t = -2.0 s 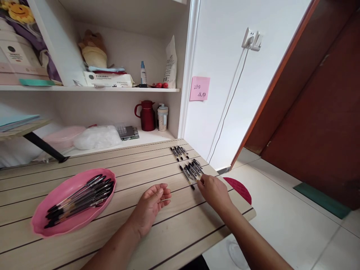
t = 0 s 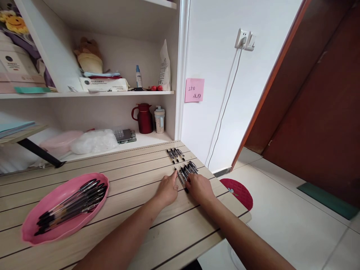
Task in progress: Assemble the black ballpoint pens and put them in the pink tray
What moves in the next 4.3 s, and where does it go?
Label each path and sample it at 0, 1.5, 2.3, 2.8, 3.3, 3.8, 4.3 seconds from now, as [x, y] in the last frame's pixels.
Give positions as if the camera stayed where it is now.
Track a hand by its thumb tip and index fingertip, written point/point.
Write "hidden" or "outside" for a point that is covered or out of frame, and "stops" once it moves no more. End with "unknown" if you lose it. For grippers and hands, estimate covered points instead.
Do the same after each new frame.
black ballpoint pen: hidden hidden hidden hidden [143, 203] [152, 197] [151, 208]
black pen cap: hidden hidden hidden hidden [152, 181] [158, 179] [168, 170]
left hand: [177, 188]/[178, 170] [176, 189]/[180, 172] [124, 173]/[127, 167] unknown
right hand: [189, 182]/[189, 184] [199, 191]/[202, 198] [198, 209]/[201, 217] [197, 211]/[202, 220] [158, 185]/[155, 193] [154, 178]/[153, 185] [165, 167]/[163, 171]

